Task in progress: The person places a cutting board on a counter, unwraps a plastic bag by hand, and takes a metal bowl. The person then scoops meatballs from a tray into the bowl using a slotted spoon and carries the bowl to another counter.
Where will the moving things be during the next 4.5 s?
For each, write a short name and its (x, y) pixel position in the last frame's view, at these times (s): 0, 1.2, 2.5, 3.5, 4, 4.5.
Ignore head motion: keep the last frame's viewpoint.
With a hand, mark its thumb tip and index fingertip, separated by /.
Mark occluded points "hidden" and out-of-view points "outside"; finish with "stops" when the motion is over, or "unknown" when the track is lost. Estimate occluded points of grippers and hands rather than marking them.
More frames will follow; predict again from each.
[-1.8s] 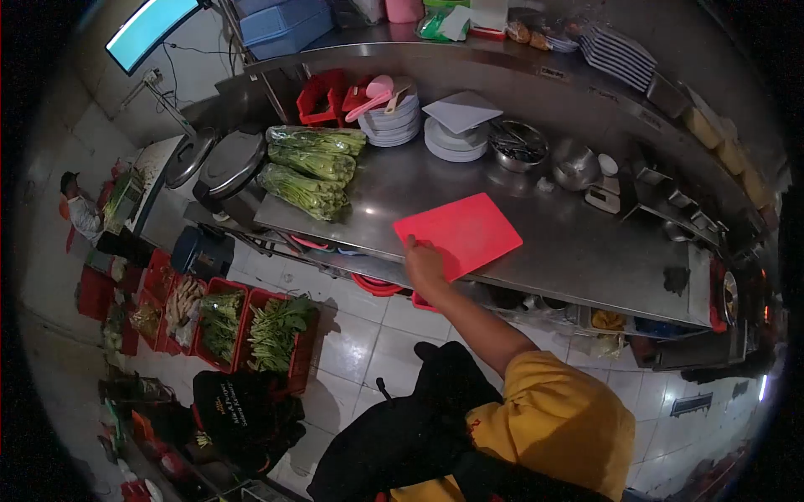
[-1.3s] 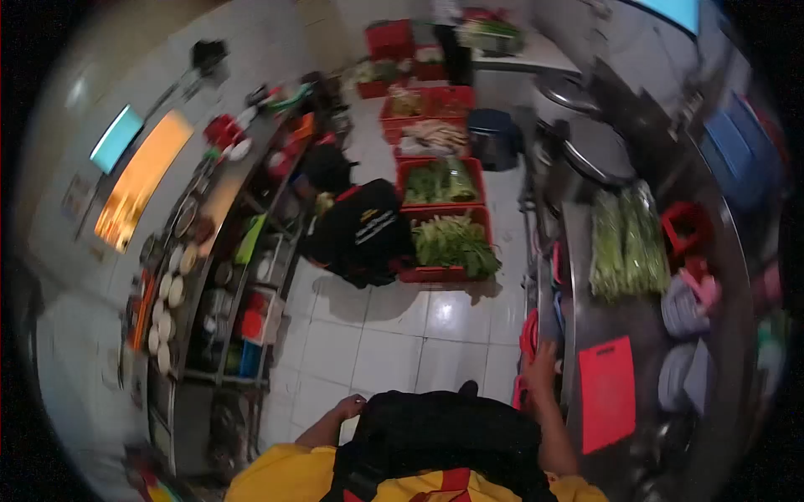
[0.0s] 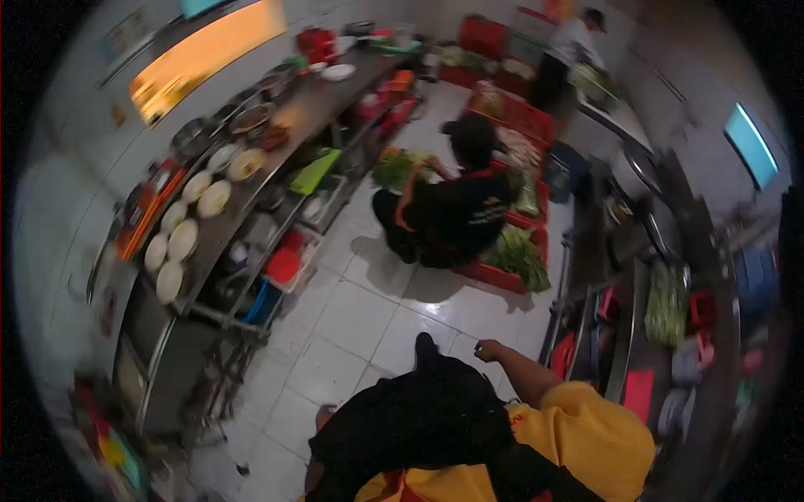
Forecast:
clear plastic bag of meat pieces: hidden hidden (656, 498) (650, 444) (645, 432) (639, 442)
left hand: (335, 406)/(332, 400) (484, 375)/(481, 373) (630, 458)/(635, 456) (648, 439)/(650, 435) (644, 426)/(644, 418) (632, 444)/(638, 435)
right hand: (474, 353)/(476, 354) (641, 491)/(643, 491) outside/(657, 499) (655, 443)/(653, 441) (645, 448)/(649, 445) (606, 483)/(604, 478)

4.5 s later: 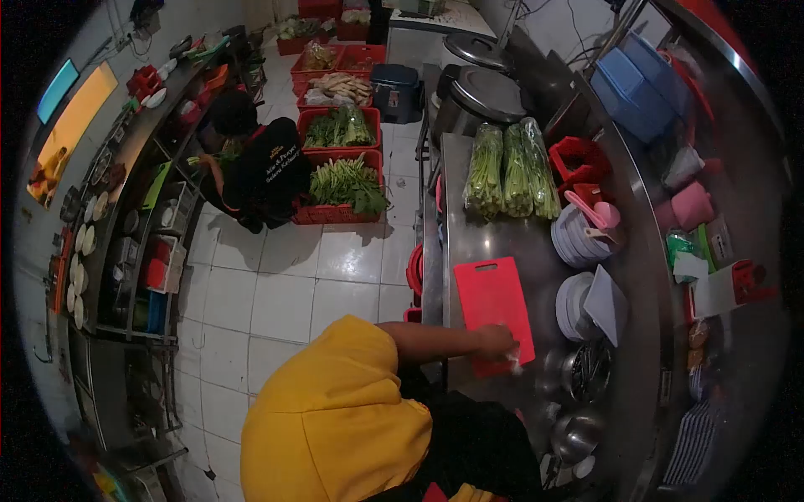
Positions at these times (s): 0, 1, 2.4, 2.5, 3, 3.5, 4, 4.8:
clear plastic bag of meat pieces: (513, 359) (259, 353) (181, 341) (182, 342) (182, 346) (187, 345) (186, 346) hidden
left hand: (499, 364)/(509, 350) (245, 359)/(245, 354) (170, 345)/(169, 342) (170, 346)/(169, 343) (171, 349)/(170, 347) (176, 349)/(175, 348) (175, 348)/(174, 345) (246, 330)/(246, 328)
right hand: (512, 416)/(510, 408) (278, 328)/(285, 289) (146, 271)/(144, 279) (146, 270)/(145, 279) (148, 274)/(147, 281) (150, 271)/(150, 280) (154, 269)/(152, 277) (410, 417)/(420, 413)

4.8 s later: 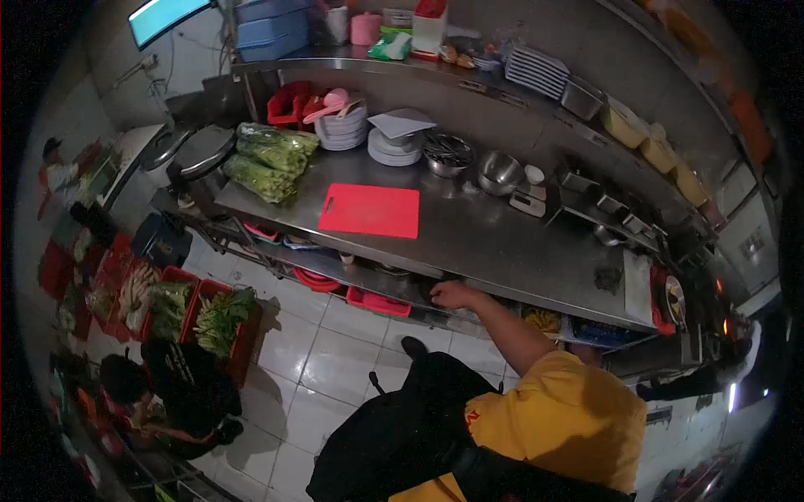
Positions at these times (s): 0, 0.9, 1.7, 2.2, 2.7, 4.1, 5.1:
clear plastic bag of meat pieces: hidden (382, 218) (396, 211) stops
steel mixing bowl: (500, 173) (501, 172) (473, 185) (472, 200) (477, 187) (449, 187) (450, 190)
left hand: (323, 439)/(322, 438) (389, 207)/(388, 203) (404, 201)/(396, 199) (452, 208)/(446, 212) (458, 208)/(451, 198) (441, 209)/(433, 211) (383, 192)/(376, 193)
right hand: (434, 301)/(434, 294) (480, 186)/(482, 176) (456, 205)/(457, 200) (448, 217)/(457, 212) (449, 200)/(447, 205) (431, 210)/(429, 213) (442, 171)/(434, 174)

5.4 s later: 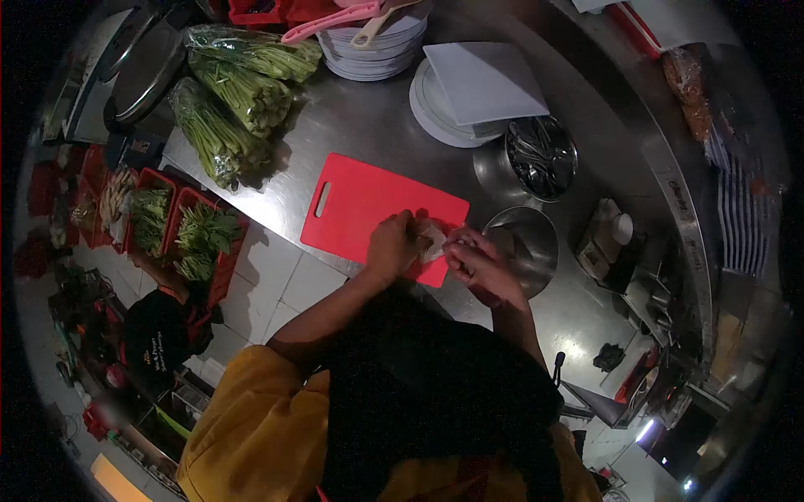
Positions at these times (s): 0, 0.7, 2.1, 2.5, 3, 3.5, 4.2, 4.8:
clear plastic bag of meat pieces: (428, 240) (420, 231) (417, 232) (419, 230) (415, 226) (419, 232) stops
left hand: (421, 237)/(409, 227) (401, 238)/(401, 234) (399, 241)/(405, 224) (395, 231)/(397, 224) (394, 228)/(393, 221) (405, 237)/(406, 226) (328, 282)/(270, 271) (278, 315)/(248, 321)
right hand: (460, 246)/(449, 243) (424, 255)/(424, 246) (412, 245)/(414, 226) (410, 247)/(416, 221) (414, 244)/(412, 232) (492, 265)/(504, 254) (493, 254)/(501, 244) (506, 241)/(510, 233)

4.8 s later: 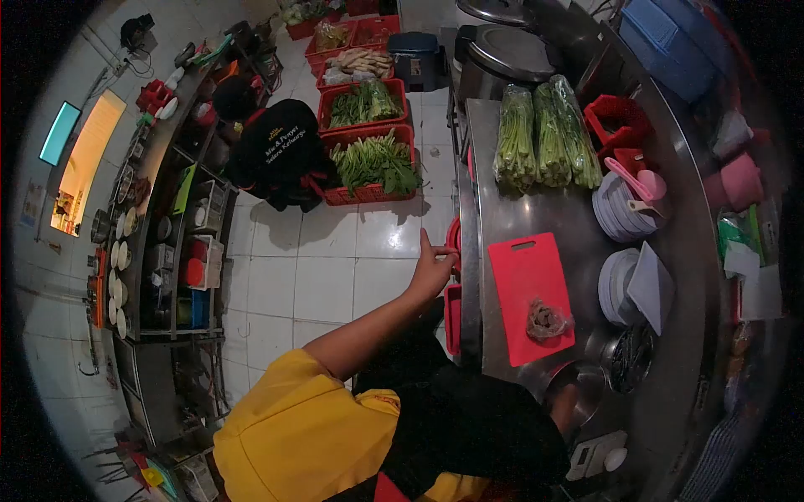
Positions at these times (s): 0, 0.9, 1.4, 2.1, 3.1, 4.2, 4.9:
clear plastic bag of meat pieces: (545, 321) (545, 321) (545, 321) (545, 321) (555, 321) (572, 368) (602, 405)
steel mixing bowl: (573, 394) (573, 394) (573, 394) (573, 394) (573, 394) (524, 470) outside
left hand: (457, 255)/(419, 233) (472, 168)/(423, 124) (480, 242)/(487, 236) (542, 296)/(541, 292) (552, 322)/(567, 307) (577, 373)/(582, 375) (601, 417)/(609, 418)
right hand: (560, 392)/(565, 391) (566, 396)/(571, 393) (564, 395)/(571, 394) (584, 390)/(592, 389) (592, 411)/(603, 420) (504, 489)/(495, 479) outside

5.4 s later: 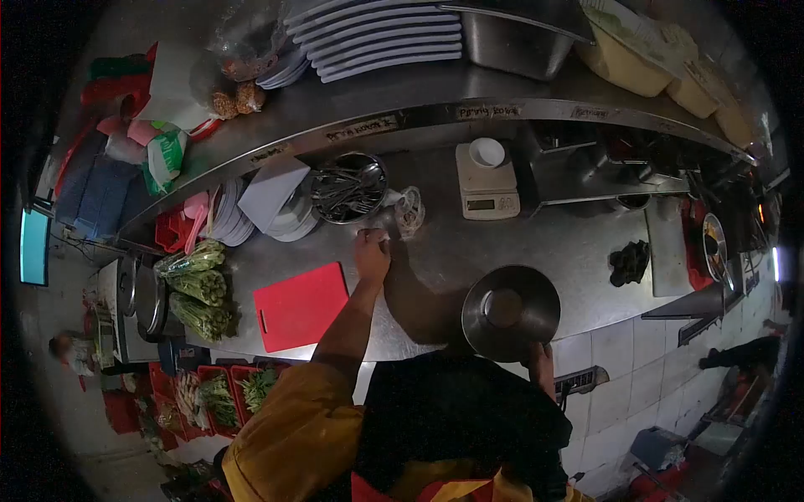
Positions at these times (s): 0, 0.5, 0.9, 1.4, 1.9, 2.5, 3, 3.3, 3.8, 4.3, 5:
steel mixing bowl: (510, 314) (505, 314) (439, 296) (408, 301) stops
small clear plastic scrap: (377, 235) (378, 230) (338, 314) (350, 462) outside outside outside outside hidden hidden hidden
left hand: (384, 243)/(380, 230) (382, 240)/(375, 232) (337, 318)/(331, 308) (348, 455)/(353, 451) outside outside outside (655, 469)/(652, 465) (667, 453)/(660, 450) (593, 495)/(588, 492) outside
right hand: (537, 337)/(531, 340) (531, 338)/(525, 335) (472, 311)/(473, 308) (401, 384)/(400, 383) outside outside outside outside (684, 465)/(681, 469) (644, 463)/(642, 456) (617, 438)/(619, 434)

